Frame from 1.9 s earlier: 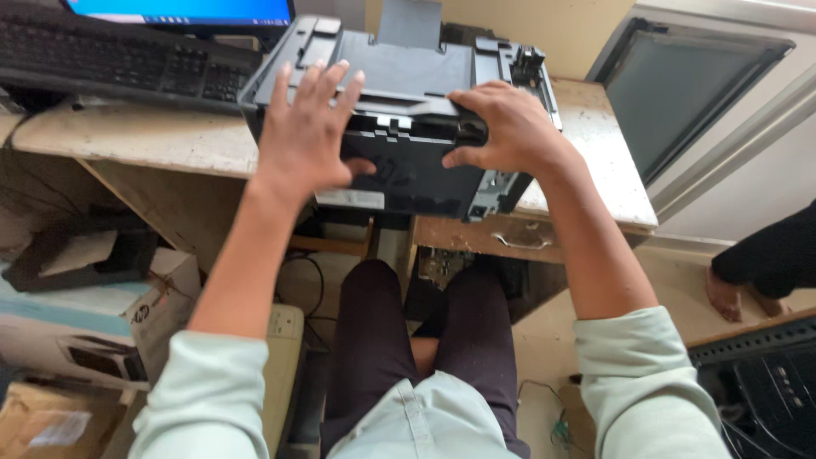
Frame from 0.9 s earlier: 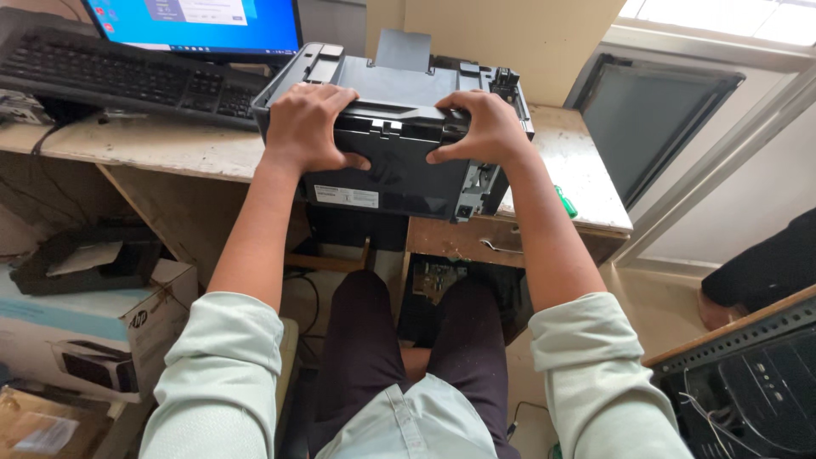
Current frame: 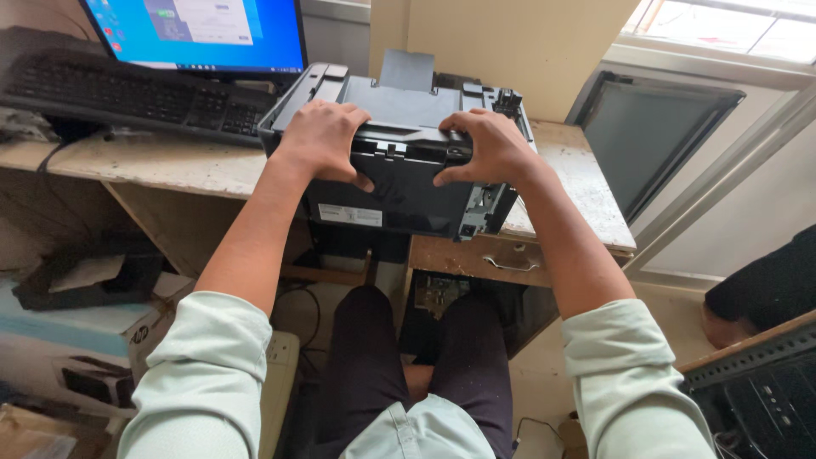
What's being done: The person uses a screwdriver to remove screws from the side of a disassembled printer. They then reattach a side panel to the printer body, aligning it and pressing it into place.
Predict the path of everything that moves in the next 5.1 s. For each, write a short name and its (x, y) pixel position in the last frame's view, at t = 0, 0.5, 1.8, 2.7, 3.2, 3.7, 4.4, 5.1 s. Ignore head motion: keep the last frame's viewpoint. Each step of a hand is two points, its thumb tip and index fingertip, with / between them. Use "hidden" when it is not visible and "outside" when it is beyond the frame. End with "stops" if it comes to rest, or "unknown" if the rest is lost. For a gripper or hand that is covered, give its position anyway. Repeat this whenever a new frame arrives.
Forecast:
left hand: (366, 193)/(360, 124) (368, 200)/(383, 123) (432, 193)/(397, 134) (413, 194)/(391, 139) (413, 197)/(381, 145) (413, 196)/(383, 145) (329, 203)/(289, 180) (327, 173)/(269, 127)
right hand: (438, 188)/(444, 127) (519, 172)/(543, 164) (461, 157)/(463, 147) (449, 194)/(439, 126) (369, 284)/(386, 282) (311, 295)/(315, 289) (371, 202)/(398, 127) (380, 204)/(406, 130)

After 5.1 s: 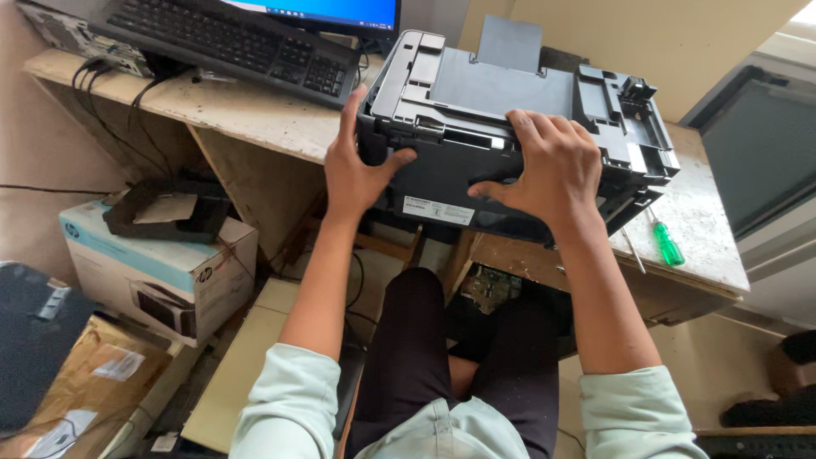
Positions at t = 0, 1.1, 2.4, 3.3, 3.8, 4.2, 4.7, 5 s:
black HP printer: (507, 138) (511, 148) (516, 133) (512, 117) (509, 136) (503, 139) (518, 136) (522, 135)
left hand: (419, 157)/(365, 95) (342, 133)/(370, 122) (424, 232)/(377, 189) (383, 218)/(390, 203) (374, 189)/(406, 211) (375, 189)/(410, 215) (381, 191)/(413, 216) (381, 193)/(396, 201)
right hand: (466, 198)/(515, 120) (464, 205)/(510, 125) (434, 176)/(464, 122) (453, 220)/(453, 224) (428, 224)/(419, 232) (426, 222)/(417, 229) (432, 228)/(434, 225) (443, 227)/(442, 232)

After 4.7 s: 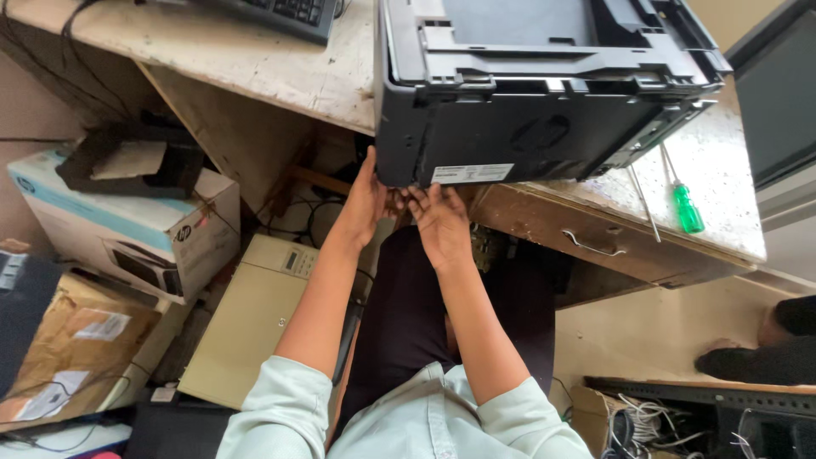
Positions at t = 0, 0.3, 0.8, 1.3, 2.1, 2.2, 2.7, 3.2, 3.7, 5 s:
black HP printer: (535, 79) (541, 78) (541, 68) (531, 70) (532, 87) (530, 89) (537, 86) (538, 67) (516, 79) (528, 82)
left hand: (369, 148)/(407, 176) (370, 151)/(387, 159) (437, 83)/(449, 36) (439, 77)/(447, 53) (436, 187)/(366, 138) (435, 183)/(367, 137) (417, 189)/(372, 139) (405, 179)/(371, 136) (401, 180)/(369, 138) (339, 69)/(355, 35)
right hand: (429, 191)/(431, 187) (441, 189)/(440, 195) (388, 280)/(415, 278) (412, 275)/(418, 266) (443, 156)/(464, 45) (443, 156)/(464, 42) (447, 156)/(470, 43) (414, 188)/(444, 87) (413, 184)/(421, 104) (425, 167)/(439, 67)

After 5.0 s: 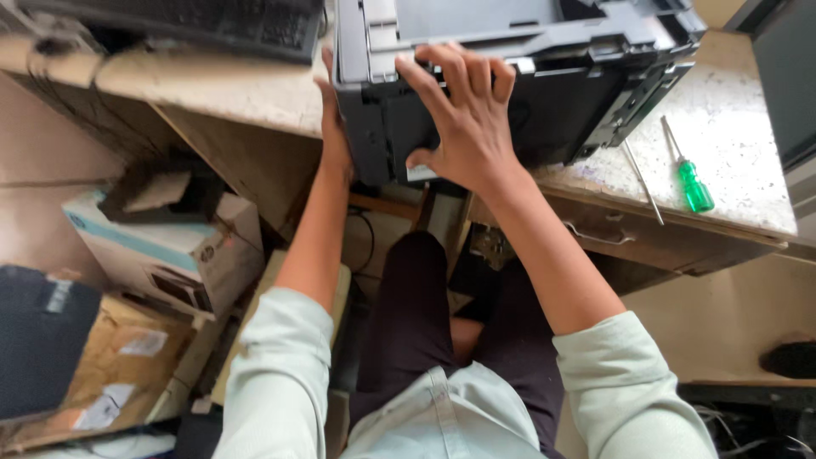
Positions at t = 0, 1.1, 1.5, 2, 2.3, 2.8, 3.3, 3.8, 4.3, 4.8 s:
black HP printer: (504, 66) (526, 56) (497, 65) (551, 12) outside outside outside outside outside outside
left hand: (316, 80)/(333, 45) (372, 170)/(362, 140) (375, 161)/(357, 128) (320, 105)/(317, 54) (346, 25)/(326, 10) (424, 100)/(386, 23) (417, 93)/(378, 31) (401, 76)/(374, 34) (412, 72)/(372, 40) (415, 72)/(373, 44)
right hand: (409, 166)/(398, 65) (501, 165)/(552, 144) (639, 122)/(630, 132) (788, 30)/(783, 84) outside/(779, 24) outside (505, 106)/(551, 42) (426, 77)/(441, 25) (432, 69)/(432, 44) (436, 71)/(433, 45)

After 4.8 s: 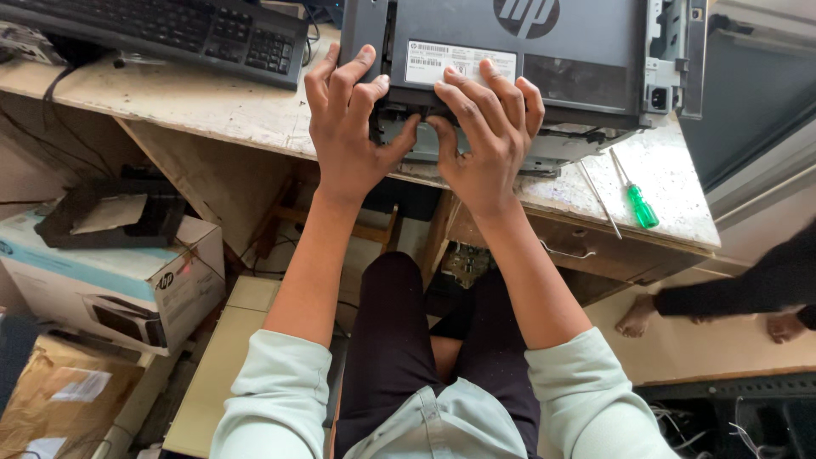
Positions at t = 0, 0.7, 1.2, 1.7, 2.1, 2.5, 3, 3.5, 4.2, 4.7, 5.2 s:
black HP printer: (520, 57) (511, 62) (523, 52) (520, 59) (522, 58) (514, 57) (516, 72) (505, 81) (499, 65) (514, 61) (518, 79)
left hand: (417, 109)/(385, 84) (418, 105)/(405, 73) (383, 90)/(385, 50) (379, 91)/(413, 63) (381, 97)/(417, 61) (378, 93)/(408, 58) (378, 100)/(411, 69) (389, 91)/(411, 73) (382, 89)/(358, 40) (390, 111)/(327, 48) (408, 132)/(331, 74)
right hand: (436, 110)/(437, 90) (428, 108)/(433, 85) (427, 106)/(436, 85) (431, 100)/(437, 76) (420, 98)/(430, 71) (432, 85)/(447, 88) (398, 47)/outside (557, 87)/(575, 46) outside/(806, 30) (550, 95)/(638, 16) (505, 199)/(572, 71)

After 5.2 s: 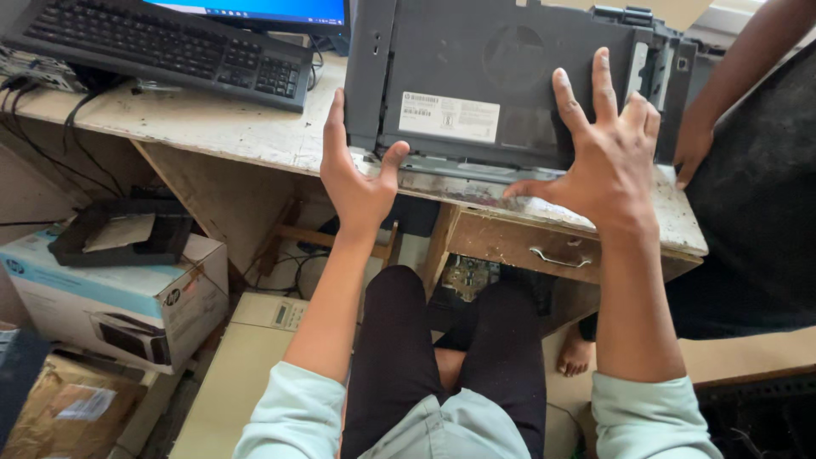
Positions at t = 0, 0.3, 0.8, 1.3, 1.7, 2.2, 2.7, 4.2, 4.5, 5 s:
black HP printer: (510, 89) (513, 89) (522, 99) (529, 99) (533, 107) (540, 131) (521, 132) (503, 123) (507, 121) (517, 128)
left hand: (410, 142)/(338, 90) (262, 124)/(259, 67) (292, 65)/(315, 12) outside outside outside (334, 87)/(422, 42) (332, 127)/(378, 108) (373, 128)/(378, 109) (354, 100)/(378, 100)
right hand: (504, 203)/(560, 81) (511, 188)/(557, 77) (516, 198)/(562, 89) (521, 208)/(570, 99) (524, 218)/(577, 106) (522, 228)/(569, 129) (511, 233)/(526, 186) (376, 188)/(377, 117) (392, 148)/(390, 108) (363, 81)/(368, 35)

